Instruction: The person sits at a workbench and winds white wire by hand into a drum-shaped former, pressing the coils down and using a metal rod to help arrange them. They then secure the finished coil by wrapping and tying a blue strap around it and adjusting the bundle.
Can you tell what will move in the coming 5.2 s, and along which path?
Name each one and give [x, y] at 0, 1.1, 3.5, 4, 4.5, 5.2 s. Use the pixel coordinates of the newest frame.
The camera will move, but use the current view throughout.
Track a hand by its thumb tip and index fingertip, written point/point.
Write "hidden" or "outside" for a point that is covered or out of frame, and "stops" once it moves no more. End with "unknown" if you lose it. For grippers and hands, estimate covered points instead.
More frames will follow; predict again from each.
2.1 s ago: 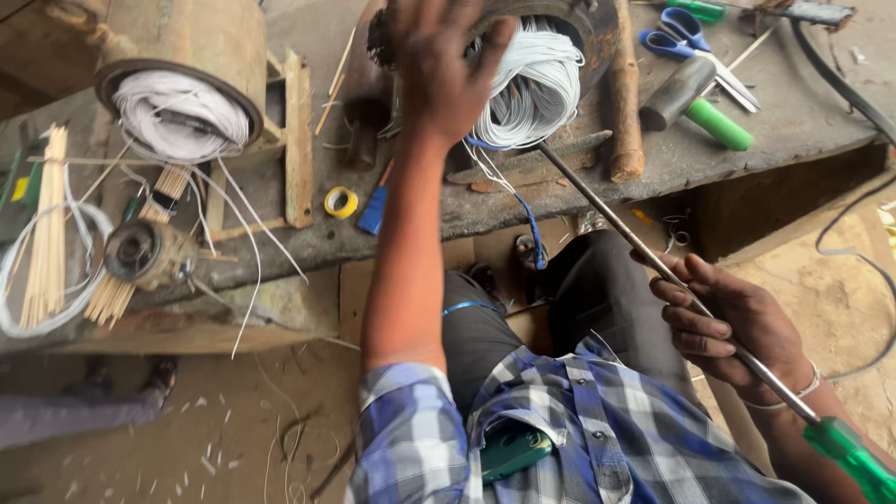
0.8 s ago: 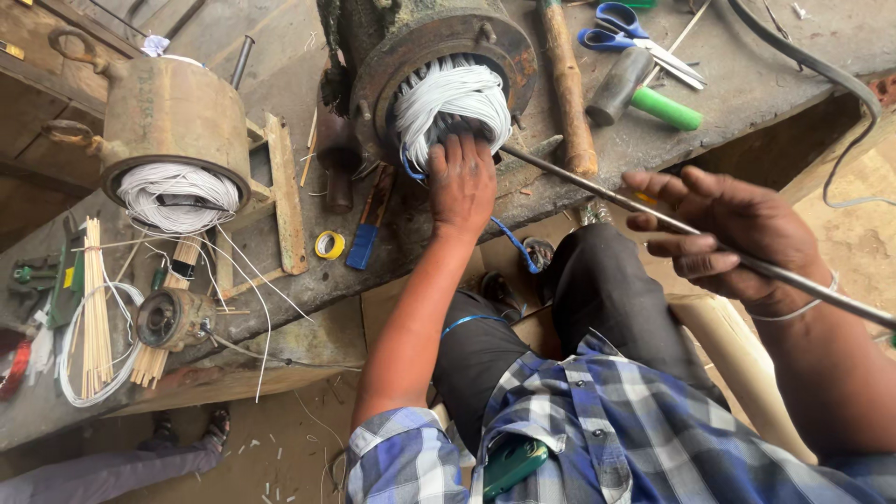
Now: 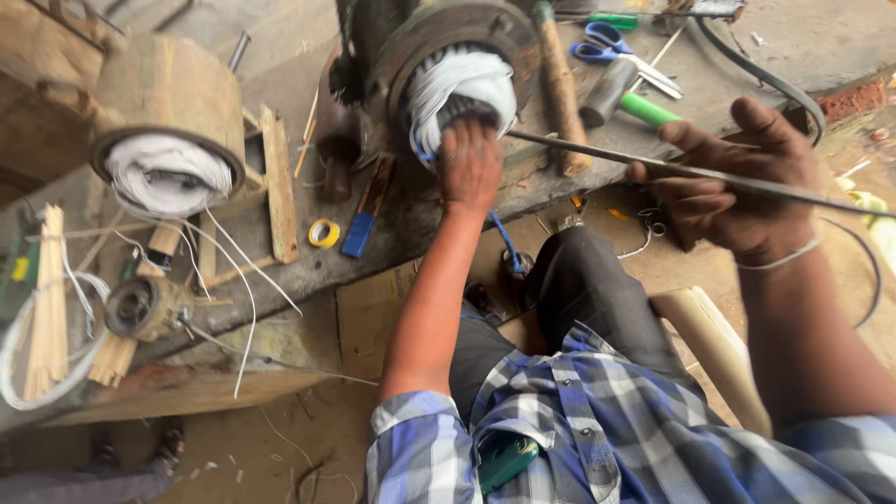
long metal rod with green handle: [742, 182] [714, 151] hidden [357, 114] [516, 158] [720, 214]
white wire coil bundle: [462, 92] [434, 118] [454, 102] [474, 91] [457, 103] [457, 103]
left hand: [490, 138]/[479, 129] [477, 148]/[463, 152] [520, 104]/[498, 131] [545, 121]/[526, 122] [568, 174]/[526, 128] [603, 202]/[577, 193]
right hand: [751, 101]/[673, 133] [887, 147]/[815, 182] unknown

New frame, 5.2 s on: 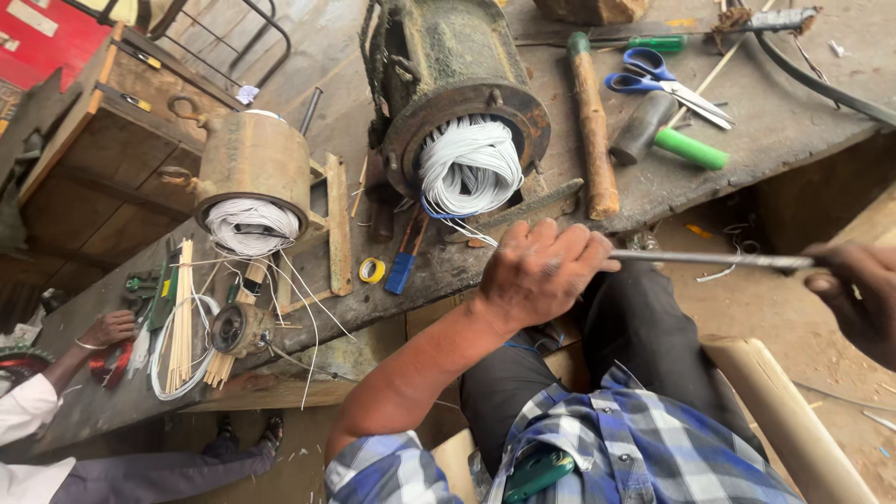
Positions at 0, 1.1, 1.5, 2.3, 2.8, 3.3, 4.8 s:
long metal rod with green handle: [777, 262] [648, 255] [596, 275] [635, 221] [659, 213] [660, 207] [649, 214]
white wire coil bundle: [470, 165] [489, 163] [493, 165] [490, 165] [493, 166] [493, 161] [484, 159]
left hand: [617, 259]/[590, 247] [474, 152]/[476, 130] [473, 141]/[478, 122] [468, 143]/[474, 129] [471, 148]/[477, 129] [478, 139]/[482, 120] [459, 139]/[454, 122]
right hand: [801, 279]/[798, 257] [653, 285]/[642, 255] [606, 286]/[602, 259] [634, 235]/[621, 207] [675, 246]/[657, 209] [663, 207]/[639, 171] [646, 239]/[626, 186]

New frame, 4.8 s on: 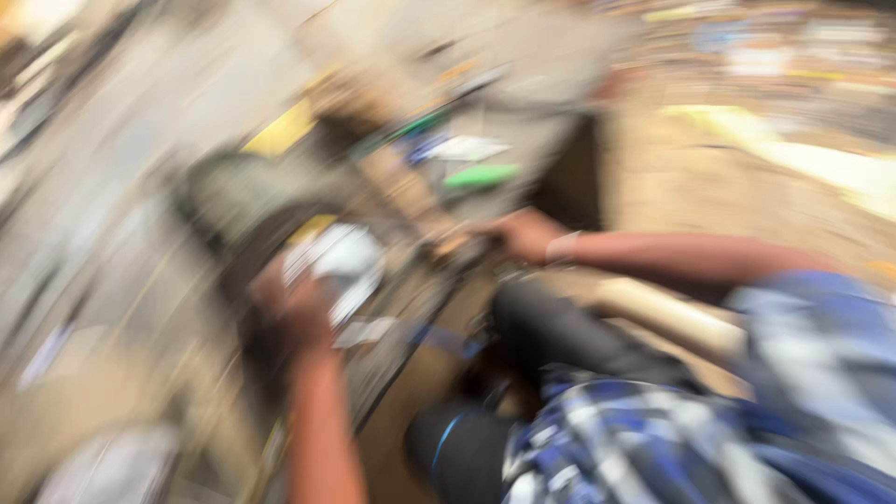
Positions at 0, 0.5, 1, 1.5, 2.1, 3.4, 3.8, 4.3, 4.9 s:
long metal rod with green handle: [479, 231] [478, 237] [519, 217] [447, 125] [413, 159] stops
blue strap with white wire leads: [427, 336] [427, 336] [427, 336] [427, 336] [427, 336] [413, 328] [415, 326] [412, 326] [370, 310]
left hand: [307, 260]/[295, 249] [299, 234]/[291, 214] [322, 273]/[316, 241] [282, 331]/[276, 305] [321, 274]/[326, 254] [347, 332]/[340, 335] [347, 323]/[341, 335] [350, 318]/[331, 320] [351, 332]/[342, 318]
right hand: [502, 256]/[463, 227] [466, 253]/[440, 236] [555, 228]/[522, 208] [490, 119]/[466, 114] [399, 217]/[378, 202] [359, 243]/[336, 247] [344, 248]/[344, 250] [328, 252]/[338, 232] [381, 313]/[382, 315]

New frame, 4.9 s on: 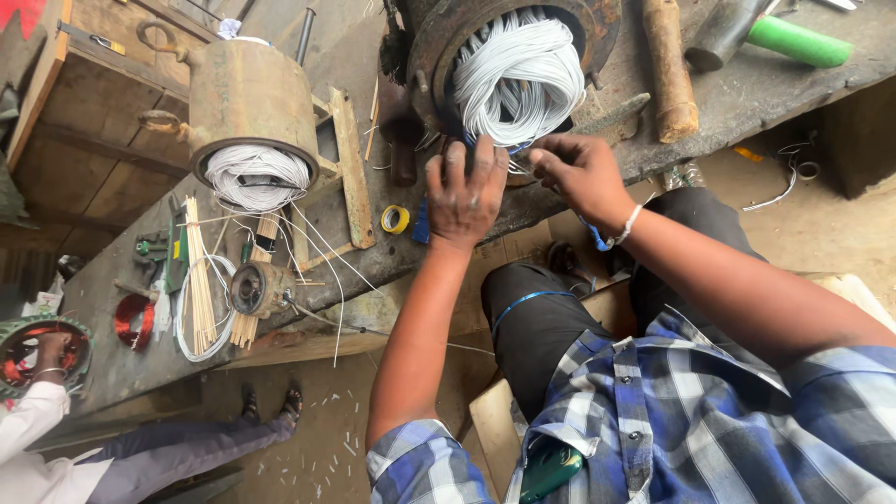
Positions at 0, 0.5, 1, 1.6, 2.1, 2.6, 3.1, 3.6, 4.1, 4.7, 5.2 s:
blue strap with white wire leads: [526, 148] [517, 155] [525, 159] [524, 164] [527, 168] [555, 196] [562, 197] stops
white wire coil bundle: [518, 78] [518, 78] [518, 78] [518, 78] [518, 78] [518, 78] [518, 75] [526, 75] [530, 76] [544, 72] [544, 78]
left hand: [498, 163]/[496, 142] [484, 168]/[484, 154] [493, 170]/[491, 156] [505, 165]/[504, 152] [501, 163]/[499, 149] [498, 168]/[499, 150] [488, 92]/[492, 63] [497, 93]/[504, 74] [510, 90]/[525, 72] [513, 88]/[529, 53] [511, 92]/[529, 59]
right hand: [535, 157]/[532, 159] [525, 155]/[522, 161] [537, 143]/[528, 156] [528, 153]/[522, 168] [544, 143]/[537, 146] [542, 144]/[542, 146] [560, 86]/[559, 56] [558, 76]/[578, 68] [581, 74]/[563, 69] [598, 75]/[581, 56] [623, 69]/[593, 64]

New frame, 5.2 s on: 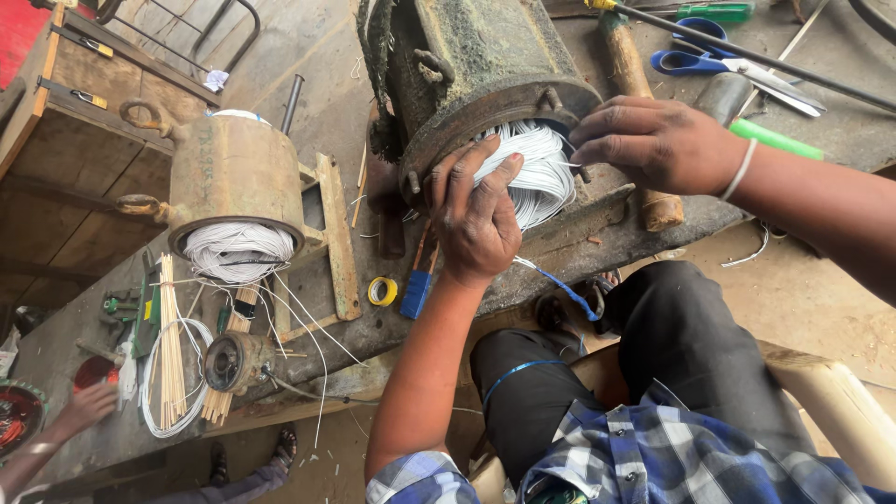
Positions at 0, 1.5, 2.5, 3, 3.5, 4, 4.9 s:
blue strap with white wire leads: [557, 283] [557, 283] [557, 283] [557, 283] [557, 283] [533, 289] [544, 296]
white wire coil bundle: [532, 168] [534, 161] [496, 175] [484, 162] [505, 161] [506, 154] [524, 155]
left hand: [501, 184]/[518, 156] [573, 190]/[517, 126] [485, 207]/[472, 163] [508, 227]/[501, 208] [482, 234]/[476, 221] [482, 218]/[497, 224] [513, 164]/[508, 116]
right hand: [608, 161]/[580, 158] [569, 162]/[535, 133] [520, 174]/[514, 131] [522, 159]/[512, 122] [534, 215]/[524, 179] [533, 212]/[515, 185] [539, 190]/[538, 143]

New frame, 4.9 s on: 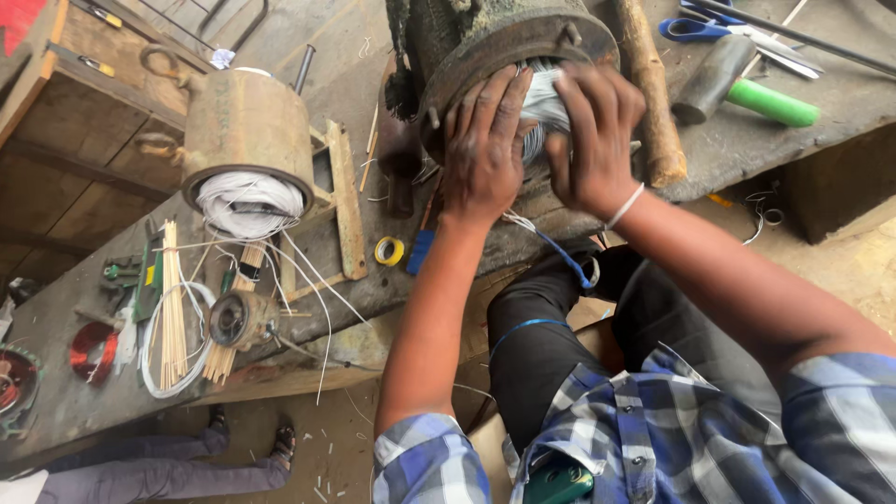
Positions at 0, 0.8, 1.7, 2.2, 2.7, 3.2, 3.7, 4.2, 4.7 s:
blue strap with white wire leads: [552, 245] [551, 241] [586, 191] [580, 190] [590, 172] [590, 158] [624, 180] [657, 171] [613, 214]
white wire coil bundle: [538, 106] [525, 119] [519, 111] [517, 111] [517, 108] [516, 107] [518, 109] [520, 107] [522, 101]
left hand: [526, 116]/[524, 65] [503, 203]/[512, 179] [501, 185]/[514, 150] [507, 170]/[504, 160] [527, 179]/[513, 150] [542, 163]/[536, 138] [544, 160]/[535, 146] [547, 159]/[536, 138] [544, 156]/[538, 131]
right hand: [550, 140]/[552, 93] [574, 257]/[576, 229] [615, 202]/[638, 206] [609, 204]/[630, 211] [616, 181]/[641, 188] [632, 162]/[640, 158] [703, 221]/[694, 193] [690, 258]/[677, 259] [637, 237]/[612, 228]

